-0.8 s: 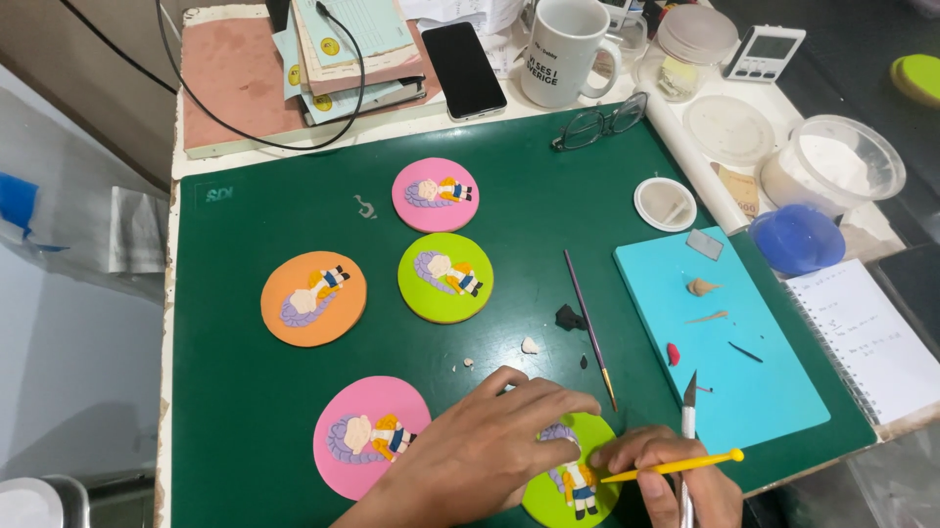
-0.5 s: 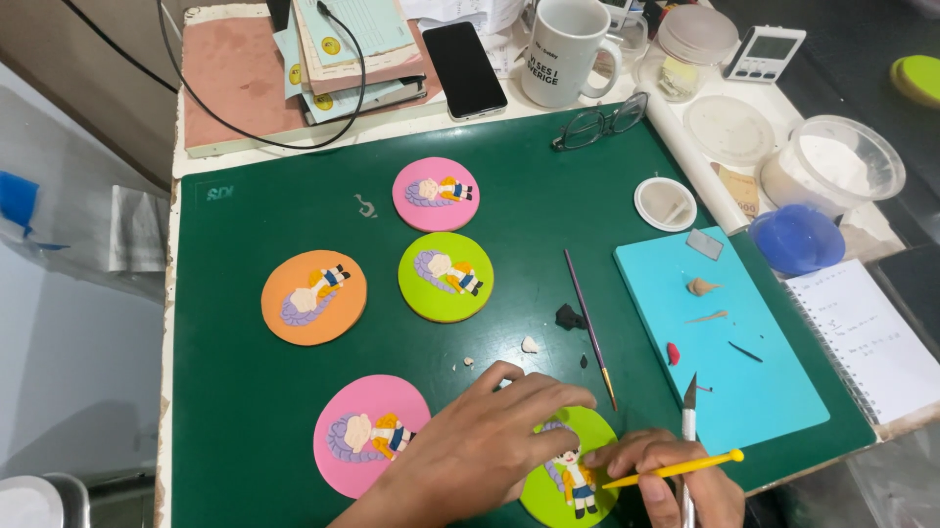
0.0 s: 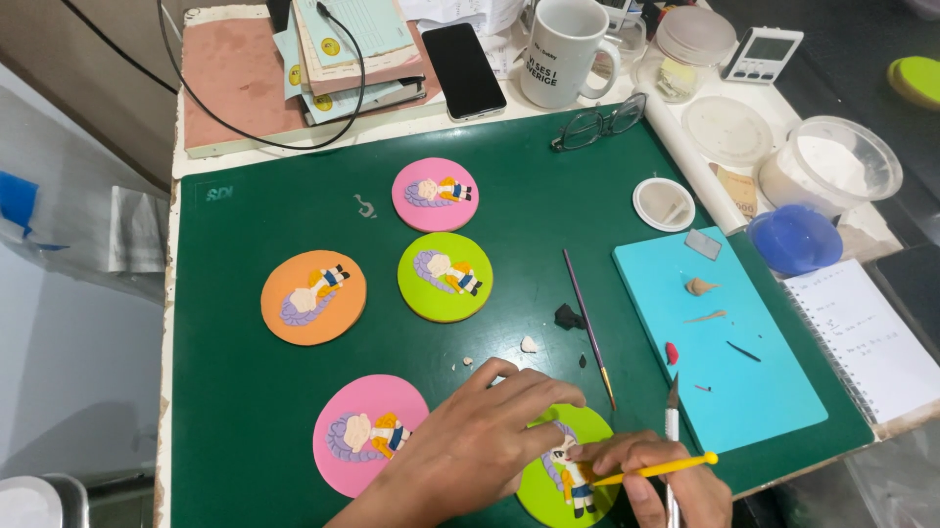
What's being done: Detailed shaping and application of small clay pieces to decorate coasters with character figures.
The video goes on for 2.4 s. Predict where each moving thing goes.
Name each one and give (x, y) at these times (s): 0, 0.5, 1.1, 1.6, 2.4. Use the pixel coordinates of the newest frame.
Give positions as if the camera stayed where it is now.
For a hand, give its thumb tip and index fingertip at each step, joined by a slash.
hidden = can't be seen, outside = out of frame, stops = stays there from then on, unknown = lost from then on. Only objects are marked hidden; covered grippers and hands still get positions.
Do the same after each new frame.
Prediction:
yellow ball-tip sculpting tool: (655, 471) (656, 455) (634, 454) (641, 455) (618, 463)
silver craft knife: (671, 440) (694, 437) (677, 440) (683, 441) (664, 444)
right hand: (627, 469)/(615, 468) (631, 450)/(623, 445) (595, 463)/(596, 445) (596, 463)/(598, 445) (577, 472)/(582, 451)

